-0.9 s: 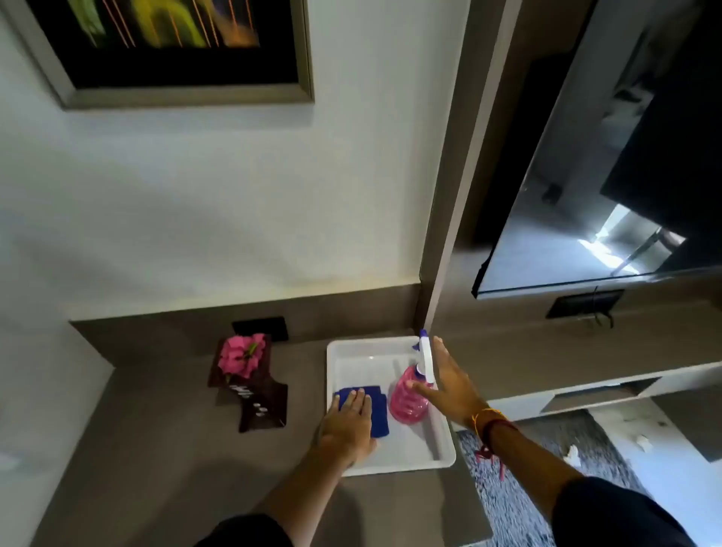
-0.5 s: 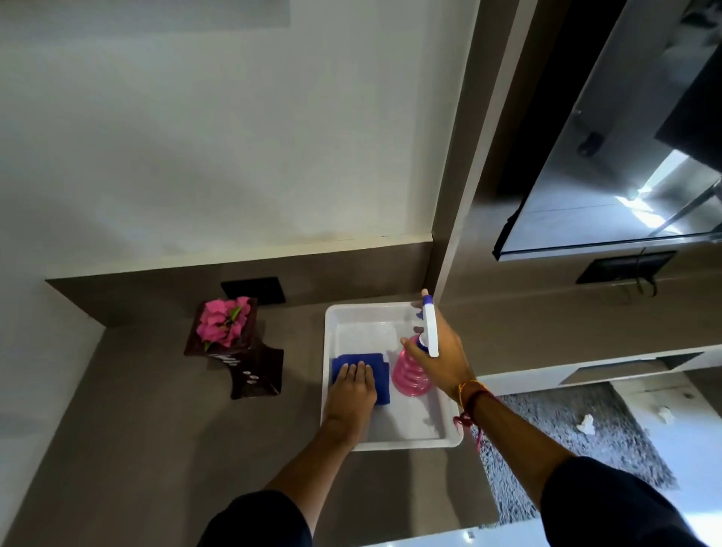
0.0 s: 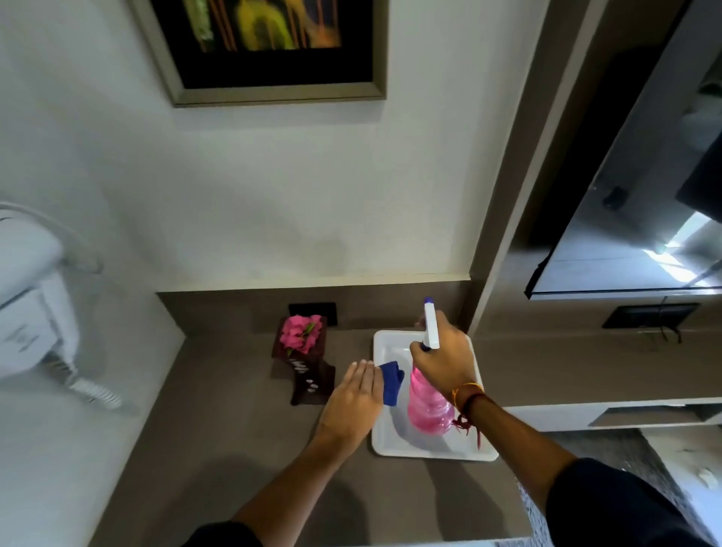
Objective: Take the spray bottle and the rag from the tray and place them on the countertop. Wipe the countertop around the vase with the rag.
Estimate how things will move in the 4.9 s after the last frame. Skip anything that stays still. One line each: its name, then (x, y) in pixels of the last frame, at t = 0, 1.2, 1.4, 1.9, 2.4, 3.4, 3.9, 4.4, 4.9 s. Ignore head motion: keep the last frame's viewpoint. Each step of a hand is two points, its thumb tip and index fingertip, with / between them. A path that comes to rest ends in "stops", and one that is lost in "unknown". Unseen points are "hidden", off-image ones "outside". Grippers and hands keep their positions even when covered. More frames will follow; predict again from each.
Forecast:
pink spray bottle: (430, 389) (418, 412) (450, 395) (457, 396) (444, 395) stops
blue rag: (388, 382) (322, 427) (331, 421) (326, 415) (296, 415) (299, 404) (318, 402) (280, 405) (297, 418)
left hand: (362, 420)/(367, 384) (285, 477)/(294, 452) (293, 475)/(300, 445) (306, 450)/(304, 434) (291, 404)/(291, 413) (306, 413)/(295, 410) (342, 408)/(306, 390) (289, 414)/(275, 410) (313, 425)/(299, 399)
right hand: (415, 344)/(423, 326) (412, 376)/(420, 351) (445, 364)/(456, 339) (456, 398)/(476, 352) (304, 359)/(325, 314) (308, 358)/(317, 314) (308, 360)/(312, 325) stops

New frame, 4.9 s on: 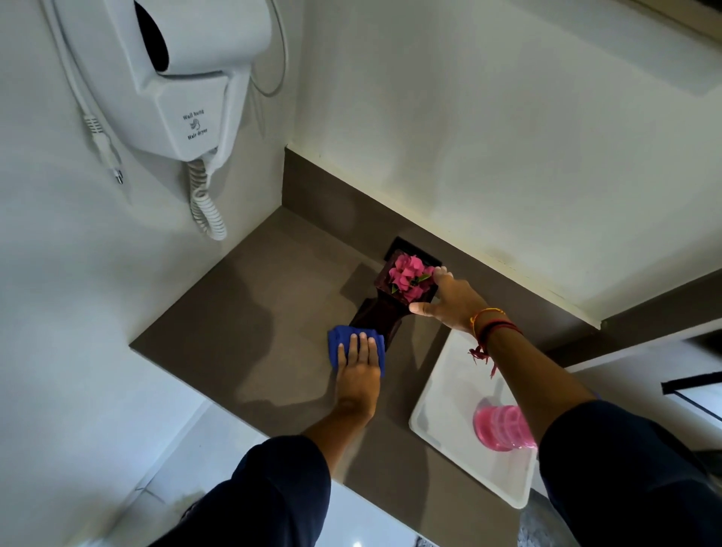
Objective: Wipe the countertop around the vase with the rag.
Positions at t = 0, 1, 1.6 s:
blue rag: (355, 347) (382, 349) (399, 365)
left hand: (366, 362)/(366, 332) (378, 376)/(396, 344) (396, 364)/(408, 354)
right hand: (409, 308)/(429, 271) (408, 306)/(432, 267) (467, 322)/(469, 344)

